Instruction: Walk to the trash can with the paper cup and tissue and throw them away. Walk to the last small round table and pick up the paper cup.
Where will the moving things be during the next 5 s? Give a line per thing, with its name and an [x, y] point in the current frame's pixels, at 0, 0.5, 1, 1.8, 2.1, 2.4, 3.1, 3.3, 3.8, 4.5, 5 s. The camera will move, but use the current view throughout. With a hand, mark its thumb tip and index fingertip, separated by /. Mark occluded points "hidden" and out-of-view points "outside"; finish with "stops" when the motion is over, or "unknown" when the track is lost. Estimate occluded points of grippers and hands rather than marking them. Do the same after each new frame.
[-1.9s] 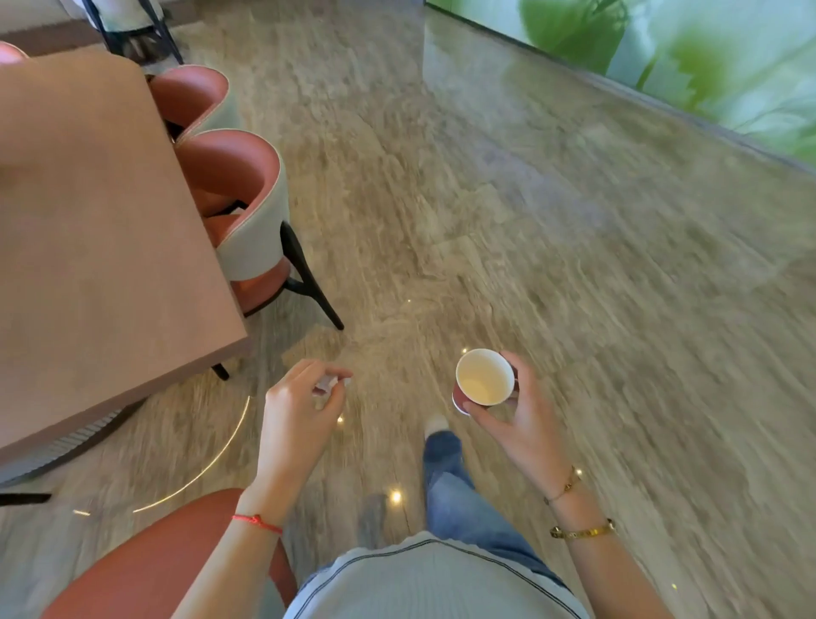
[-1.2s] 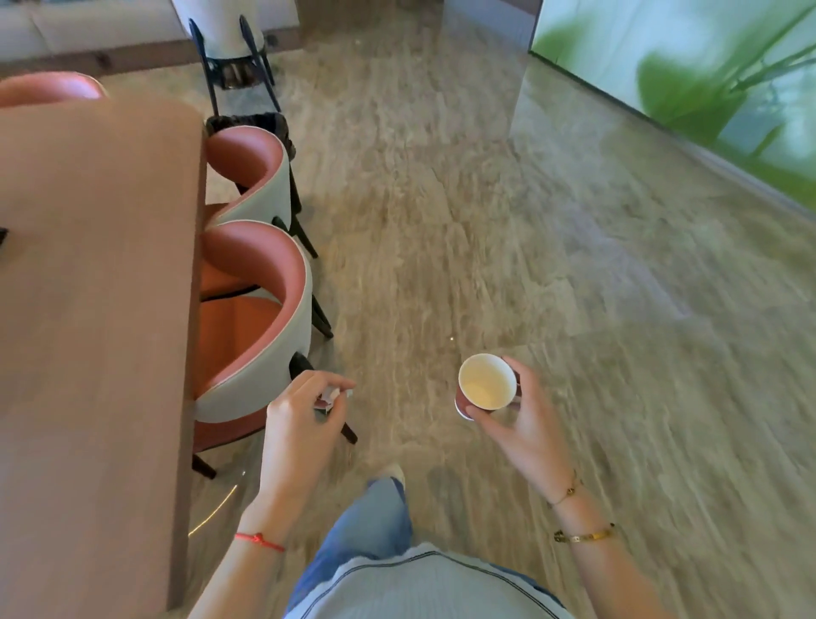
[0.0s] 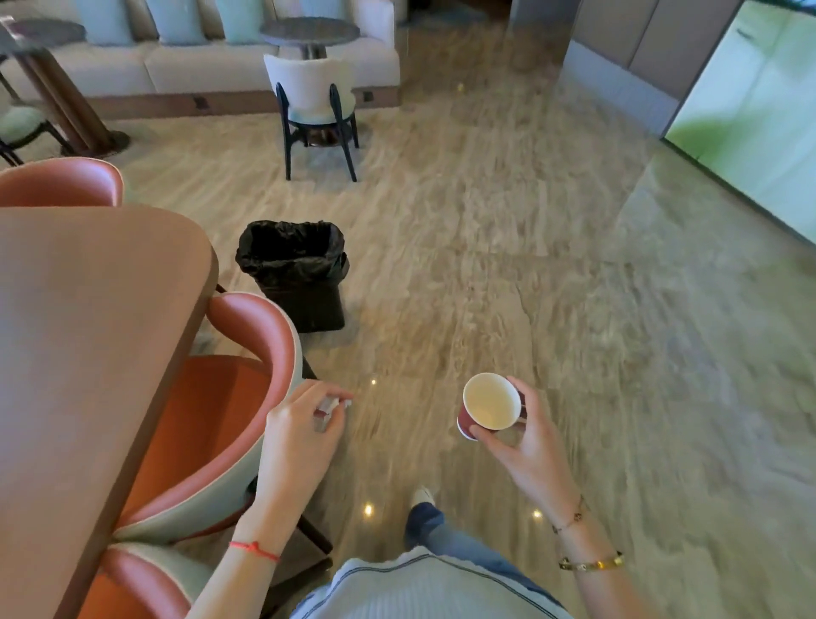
red paper cup: [488, 406] [452, 284] [387, 199] [304, 213] [304, 234] [310, 247] [310, 247] [310, 247] hidden hidden hidden
crumpled white tissue: [329, 408] [348, 249] [314, 165] [272, 167] [282, 174] hidden hidden hidden hidden hidden hidden
left hand: [345, 409]/[352, 395] [356, 247]/[361, 237] [321, 161]/[325, 154] [275, 163]/[269, 161] [276, 178]/[266, 176] [263, 168]/[255, 166] [264, 114]/[257, 110] [273, 94]/[267, 91] [288, 66]/[283, 64] [206, 37]/[202, 36] [151, 21]/[148, 20]
right hand: [471, 429]/[502, 378] [437, 249]/[453, 221] [374, 154]/[382, 134] [303, 162]/[294, 152] [300, 177]/[289, 172] [293, 155]/[284, 154] [312, 101]/[306, 94] [323, 88]/[318, 82] [326, 57]/[320, 54] [247, 33]/[242, 29] [198, 27]/[194, 24]

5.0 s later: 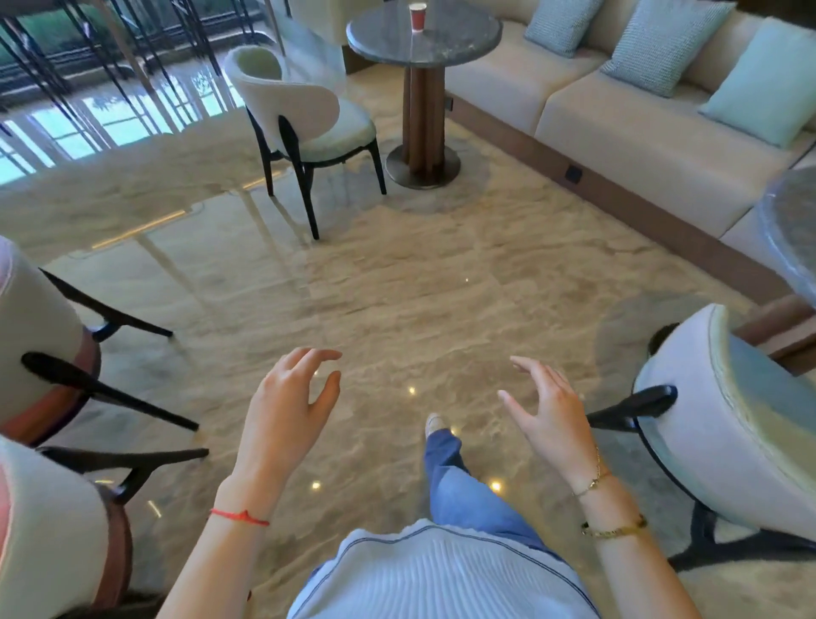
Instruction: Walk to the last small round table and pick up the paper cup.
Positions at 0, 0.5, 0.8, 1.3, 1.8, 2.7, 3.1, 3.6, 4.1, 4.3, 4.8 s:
red paper cup: [417, 17] [417, 17] [417, 17] [417, 17] [417, 17] [417, 17] [420, 16] [420, 8] outside outside [389, 16]
left hand: [337, 376]/[340, 359] [361, 165]/[362, 154] [356, 115]/[357, 106] [351, 23]/[353, 18] outside outside outside [381, 1]/[383, 3] outside outside [373, 29]/[367, 23]
right hand: [501, 396]/[509, 363] [465, 175]/[470, 157] [438, 126]/[442, 113] [420, 44]/[425, 34] [437, 3]/outside outside [410, 8]/outside outside outside outside [396, 7]/outside

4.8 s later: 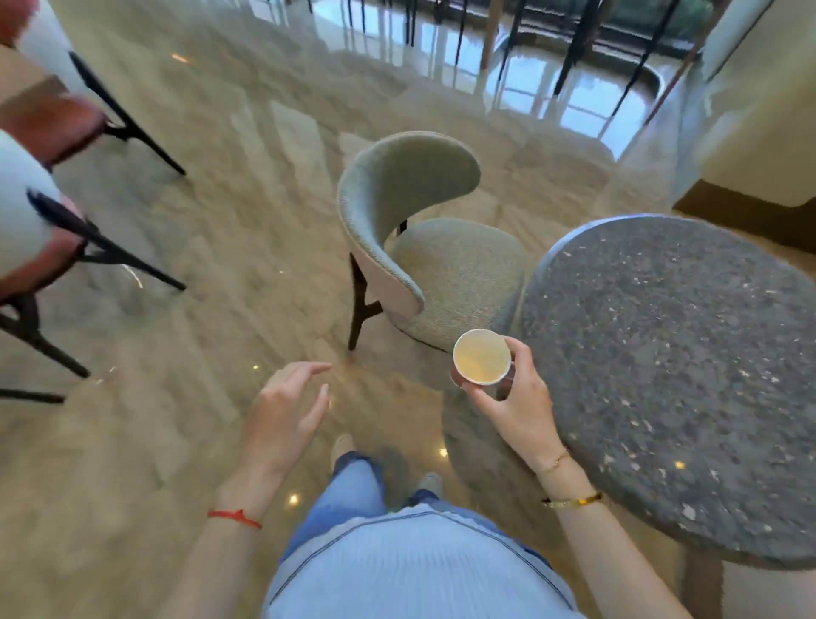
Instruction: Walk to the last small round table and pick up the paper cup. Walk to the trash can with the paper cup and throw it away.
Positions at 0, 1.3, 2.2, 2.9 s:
red paper cup: [481, 360] outside outside outside
left hand: [322, 392]/[328, 372] outside outside outside
right hand: [461, 387]/[493, 343] outside outside outside

